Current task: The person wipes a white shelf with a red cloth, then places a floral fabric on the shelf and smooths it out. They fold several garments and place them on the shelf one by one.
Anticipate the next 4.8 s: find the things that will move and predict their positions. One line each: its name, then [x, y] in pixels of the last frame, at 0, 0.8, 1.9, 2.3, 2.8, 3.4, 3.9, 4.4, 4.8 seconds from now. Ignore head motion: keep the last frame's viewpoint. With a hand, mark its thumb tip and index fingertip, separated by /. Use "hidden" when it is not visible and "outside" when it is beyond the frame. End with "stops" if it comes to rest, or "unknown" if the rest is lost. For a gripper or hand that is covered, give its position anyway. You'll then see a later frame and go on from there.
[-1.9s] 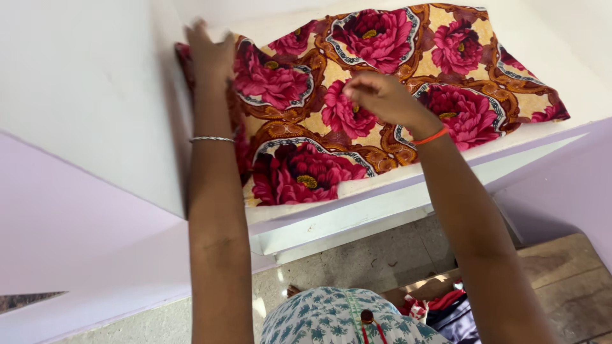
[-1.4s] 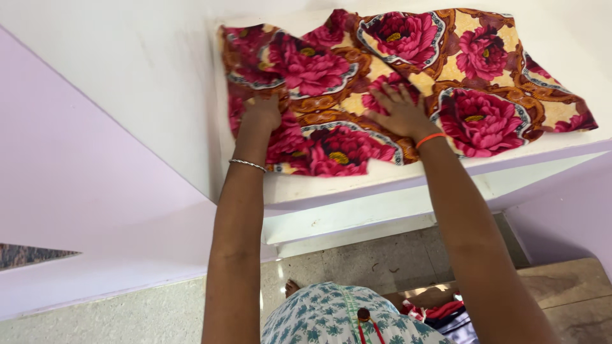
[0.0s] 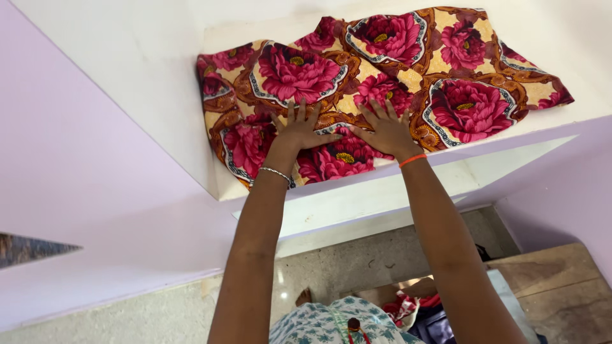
floral fabric: [363, 94] [359, 91] [355, 97] [351, 103] [354, 99] [356, 90] [368, 78] [369, 86] [364, 88]
left hand: [339, 142]/[319, 105] [334, 136]/[322, 99] [397, 101]/[401, 72] [402, 100]/[403, 72] [408, 52]/[409, 48] outside outside [494, 8]/outside [472, 50]/[461, 28]
right hand: [351, 132]/[360, 105] [363, 117]/[373, 100] [460, 34]/[466, 27] [456, 64]/[471, 56] [458, 83]/[458, 66] [452, 96]/[456, 79] [518, 51]/[527, 43] [531, 80]/[553, 59] [475, 96]/[490, 74]

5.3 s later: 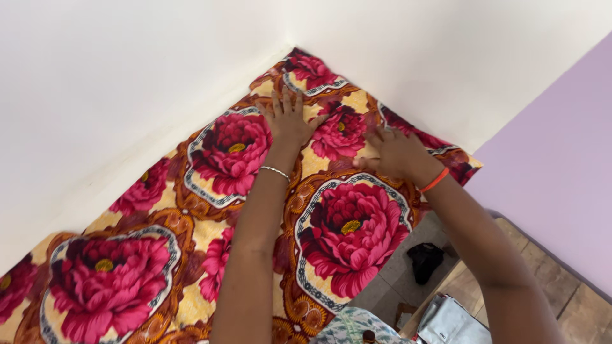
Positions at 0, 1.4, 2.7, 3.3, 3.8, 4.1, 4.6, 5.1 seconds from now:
floral fabric: [234, 225] [227, 257] [226, 258] [223, 252] [209, 275] [195, 272] [184, 261] [176, 277]
left hand: [324, 117]/[297, 91] [185, 183]/[158, 169] [208, 209]/[177, 180] [47, 332]/outside outside outside outside outside
right hand: [354, 164]/[365, 129] [311, 67]/[312, 64] [352, 139]/[357, 111] [240, 204]/[241, 168] outside/[51, 319] outside outside outside

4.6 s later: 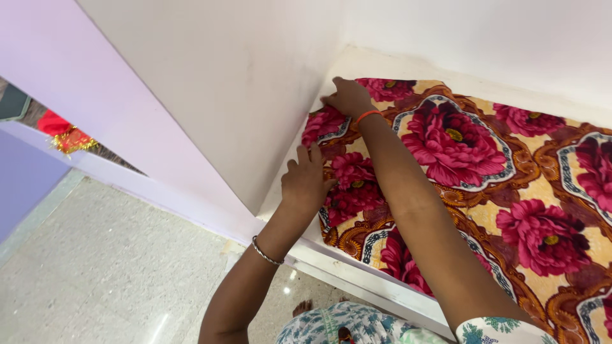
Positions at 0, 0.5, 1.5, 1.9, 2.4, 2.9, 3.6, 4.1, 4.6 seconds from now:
floral fabric: [478, 191] [479, 195] [490, 206] [476, 208] [465, 203] [484, 203] [489, 218] [483, 209] [466, 202]
left hand: [335, 184]/[313, 145] [302, 183]/[304, 177] [357, 189]/[341, 149] [353, 184]/[336, 148] [352, 185]/[334, 145] [377, 194]/[367, 153] [380, 197]/[368, 152] [440, 216]/[424, 184] [552, 243]/[565, 200]
right hand: [324, 97]/[335, 92] [353, 54]/[353, 53] [363, 91]/[389, 75] [346, 93]/[364, 75] [325, 111]/[334, 88] [380, 152]/[396, 127] [459, 182]/[485, 163] [509, 206]/[527, 193] outside

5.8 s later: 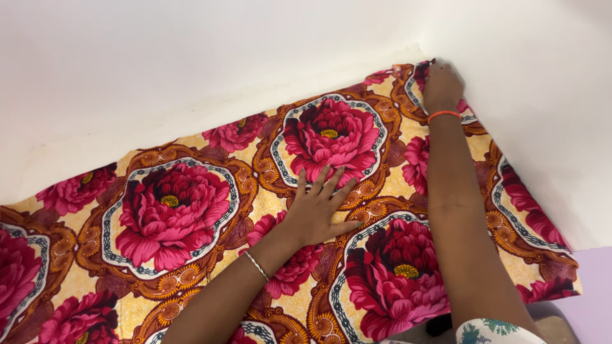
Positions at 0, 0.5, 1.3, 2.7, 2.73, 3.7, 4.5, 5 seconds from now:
floral fabric: [268, 220] [274, 216] [269, 221] [261, 251] [265, 251] [227, 277] [220, 297] [233, 280]
left hand: [358, 226]/[352, 178] [359, 224]/[353, 177] [357, 225]/[351, 177] [158, 279]/[124, 241] [151, 283]/[115, 247] [99, 287]/[61, 272] outside/[232, 318] outside/[252, 305]
right hand: [429, 77]/[435, 73] [414, 86]/[421, 72] [407, 84]/[422, 65] [186, 260]/[181, 214] [177, 263]/[173, 217] outside/[131, 300] [249, 341]/[258, 314] outside/[265, 313]

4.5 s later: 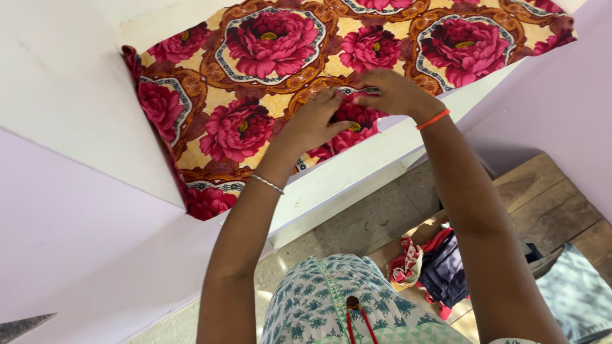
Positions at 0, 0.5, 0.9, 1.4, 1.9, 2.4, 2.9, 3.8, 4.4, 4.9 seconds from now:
floral fabric: [330, 72] [331, 71] [327, 67] [326, 63] [327, 59] [316, 65] [313, 64] [335, 59] [328, 54] [328, 55]
left hand: [347, 126]/[337, 94] [351, 130]/[341, 101] [328, 123]/[338, 97] [323, 134]/[320, 113] [364, 111]/[354, 87] [387, 119]/[397, 77] [391, 121]/[399, 81] [422, 118]/[417, 69] [246, 121]/[204, 105] [234, 117]/[189, 110]
right hand: [355, 103]/[357, 88] [363, 121]/[357, 97] [352, 109]/[349, 89] [363, 109]/[362, 80] [397, 75]/[415, 50] [424, 67]/[443, 44] [474, 30]/[500, 15] [347, 79]/[352, 46] [331, 75]/[338, 43] [252, 132]/[250, 98]

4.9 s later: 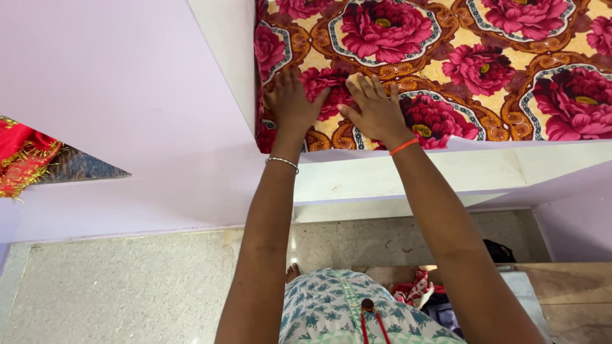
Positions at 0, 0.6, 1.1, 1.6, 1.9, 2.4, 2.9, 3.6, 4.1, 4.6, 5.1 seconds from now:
floral fabric: [440, 69] [445, 66] [434, 70] [426, 66] [429, 70] [429, 65] [428, 56] [389, 67] [375, 85] [331, 93] [331, 93]
left hand: [328, 91]/[293, 71] [319, 79]/[291, 62] [351, 50]/[349, 28] [342, 24]/[325, 3] [315, 18]/[295, 1] [341, 56]/[323, 36] [301, 86]/[276, 67] [282, 99]/[278, 89] [290, 109]/[285, 101] [297, 121]/[294, 110] [391, 208]/[395, 199]
right hand: [339, 109]/[349, 81] [337, 104]/[348, 75] [369, 65]/[374, 47] [380, 61]/[387, 42] [379, 64]/[387, 45] [379, 56]/[385, 39] [349, 66]/[352, 58] [285, 120]/[283, 105] [290, 149]/[297, 124] [320, 180]/[327, 151] [383, 229]/[408, 203]

